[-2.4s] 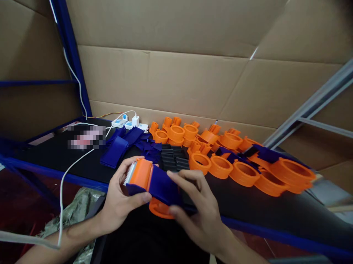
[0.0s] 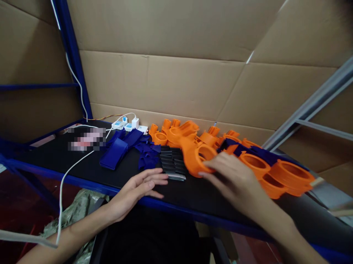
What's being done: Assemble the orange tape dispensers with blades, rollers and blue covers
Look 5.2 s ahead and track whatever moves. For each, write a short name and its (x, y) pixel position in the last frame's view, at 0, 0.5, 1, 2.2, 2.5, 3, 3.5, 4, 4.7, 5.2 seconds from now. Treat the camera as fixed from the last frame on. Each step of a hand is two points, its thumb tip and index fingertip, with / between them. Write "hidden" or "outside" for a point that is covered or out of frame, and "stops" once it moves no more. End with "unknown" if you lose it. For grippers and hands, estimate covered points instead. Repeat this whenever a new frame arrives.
orange tape dispenser body: (195, 154) (138, 194) (137, 200) (138, 199) (139, 198) (146, 200) (147, 203) (149, 206) (149, 207) (131, 201)
serrated metal blade: (176, 175) (170, 176) (171, 177) (149, 161) (149, 160) (150, 162) (149, 163) (149, 164) (148, 164) (142, 160)
black roller: hidden hidden hidden hidden hidden (159, 168) (153, 168) (148, 169) (147, 169) (144, 165)
left hand: (154, 180)/(164, 171) (137, 162)/(148, 165) (144, 165)/(152, 171) (145, 165)/(148, 166) (146, 164)/(149, 165) (148, 168)/(148, 166) (152, 172)/(150, 168) (153, 174)/(152, 168) (153, 176)/(152, 167) (139, 162)/(152, 180)
right hand: (202, 171)/(202, 170) (177, 177)/(173, 175) (176, 177)/(179, 178) (173, 170)/(169, 168) (172, 170)/(169, 167) (164, 171)/(160, 165) (156, 169)/(154, 167) (158, 172)/(151, 172) (158, 174)/(150, 170) (158, 171)/(147, 158)

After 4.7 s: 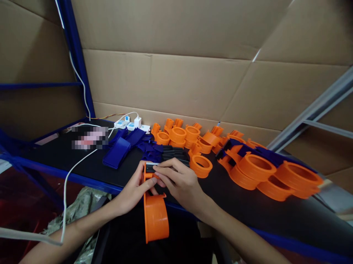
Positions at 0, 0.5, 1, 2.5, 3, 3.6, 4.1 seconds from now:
orange tape dispenser body: (154, 207) (135, 201) (134, 196) (143, 205) (142, 210) (152, 216) (156, 213)
serrated metal blade: (152, 164) (145, 159) (140, 155) (147, 161) (148, 164) (152, 166) hidden
black roller: (151, 169) (147, 164) (142, 159) (149, 166) (148, 169) (152, 171) (148, 171)
small blue side cap: hidden hidden hidden (157, 168) (159, 172) (162, 174) (157, 172)
left hand: (157, 176)/(155, 167) (142, 161)/(155, 179) (136, 158)/(151, 166) (146, 163)/(158, 169) (154, 174)/(155, 169) (149, 175)/(158, 169) (145, 182)/(151, 163)
right hand: (161, 174)/(154, 170) (162, 170)/(151, 157) (164, 182)/(160, 177) (160, 175)/(155, 160) (162, 181)/(157, 166) (165, 182)/(160, 171) (159, 231)/(160, 210)

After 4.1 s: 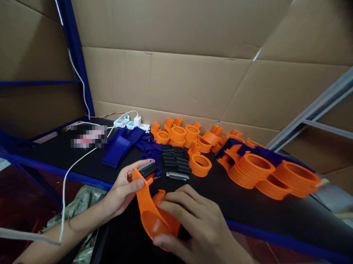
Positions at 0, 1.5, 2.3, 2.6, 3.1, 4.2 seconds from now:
orange tape dispenser body: (155, 211) (139, 200) (152, 180) (150, 183) (144, 194) (159, 193)
serrated metal blade: hidden hidden hidden hidden (126, 182) (134, 176)
small blue side cap: (157, 171) (132, 166) (127, 160) (128, 165) (131, 201) (140, 194)
blue plastic cover: hidden (131, 128) (150, 158) (149, 163) (159, 194) (170, 187)
left hand: (145, 180)/(151, 162) (133, 156)/(152, 161) (132, 156)/(138, 155) (139, 163)/(137, 158) (148, 203)/(140, 167) (152, 195)/(145, 163)
right hand: (159, 229)/(159, 208) (130, 125)/(126, 124) (169, 166)/(168, 165) (170, 174)/(163, 173) (158, 183)/(159, 174) (168, 186)/(165, 175)

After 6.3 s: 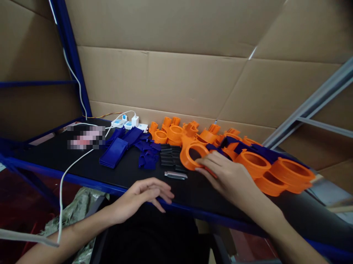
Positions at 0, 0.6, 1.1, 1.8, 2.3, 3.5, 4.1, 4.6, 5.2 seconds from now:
orange tape dispenser body: (192, 150) (143, 201) (144, 207) (148, 218) (147, 220) (152, 214) (151, 218) (136, 218) (146, 207)
serrated metal blade: (175, 174) (175, 174) (173, 173) (160, 171) (159, 171) (155, 166) (155, 167) (146, 165) (147, 162)
black roller: hidden hidden hidden hidden hidden (171, 173) (156, 173) (150, 171) (147, 169)
left hand: (160, 188)/(171, 187) (145, 168)/(157, 164) (149, 172)/(157, 170) (158, 187)/(160, 175) (157, 183)/(161, 177) (154, 176)/(158, 173) (156, 179)/(159, 175) (145, 169)/(154, 189) (139, 163)/(157, 172)
right hand: (199, 168)/(197, 166) (189, 172)/(184, 168) (181, 174)/(182, 178) (168, 172)/(170, 174) (171, 164)/(169, 165) (180, 176)/(172, 171) (162, 177)/(164, 175) (157, 180)/(160, 167) (168, 171)/(163, 160)

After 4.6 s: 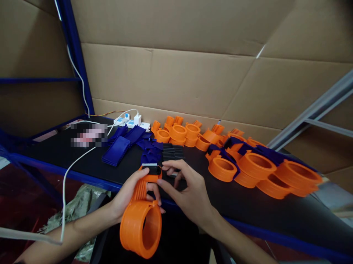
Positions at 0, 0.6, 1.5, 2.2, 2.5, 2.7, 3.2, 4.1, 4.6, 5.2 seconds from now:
orange tape dispenser body: (141, 218) (150, 206) (145, 211) (139, 209) (137, 204) (136, 201) (141, 195) (142, 200) (144, 202) (147, 204)
serrated metal blade: (149, 164) (151, 161) (144, 161) (136, 159) (136, 155) (135, 155) (135, 153) (140, 156) (143, 158) (143, 159)
black roller: (153, 170) (150, 168) (146, 166) (137, 164) (138, 161) (138, 159) (138, 158) (142, 160) (143, 162) (143, 164)
small blue side cap: hidden hidden hidden hidden hidden hidden (152, 146) (154, 159) (154, 164) (154, 166)
left hand: (148, 168)/(157, 189) (142, 162)/(160, 172) (146, 167)/(149, 168) (138, 164)/(146, 175) (135, 159)/(148, 170) (136, 160)/(149, 168) (138, 158)/(148, 156) (143, 159)/(150, 168) (150, 165)/(151, 165) (149, 170)/(151, 163)
right hand: (161, 180)/(163, 167) (172, 171)/(166, 159) (161, 188)/(149, 183) (170, 173)/(157, 169) (156, 155)/(150, 146) (153, 155)/(147, 150) (152, 147)/(146, 141) (155, 167)/(150, 154) (156, 173)/(151, 157) (157, 172)/(154, 161)

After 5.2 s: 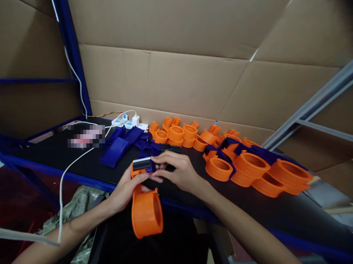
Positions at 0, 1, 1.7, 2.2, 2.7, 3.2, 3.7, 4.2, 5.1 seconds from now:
orange tape dispenser body: (146, 205) (136, 188) (130, 213) (133, 213) (137, 208) (149, 195) stops
serrated metal blade: (142, 159) hidden (138, 164) (141, 165) (138, 160) hidden hidden hidden (134, 187)
small blue side cap: (152, 166) hidden (124, 176) (128, 177) (127, 171) (126, 167) (128, 171) (131, 172) (139, 209)
blue plastic cover: (114, 151) (114, 151) (115, 150) (116, 150) (133, 125) (151, 169) (153, 171) (156, 175) (164, 200)
left hand: (148, 171)/(149, 164) (113, 150)/(134, 144) (118, 169)/(151, 175) (125, 170)/(153, 175) (128, 168)/(150, 160) (133, 161)/(139, 154) (133, 164)/(135, 151) (142, 172)/(138, 153) (153, 224)/(153, 170)
right hand: (155, 172)/(152, 162) (147, 170)/(144, 178) (121, 148)/(126, 153) (121, 147)/(124, 150) (139, 120)/(140, 126) (154, 177)/(151, 171) (153, 183)/(153, 171) (155, 184)/(156, 172) (164, 185)/(167, 183)

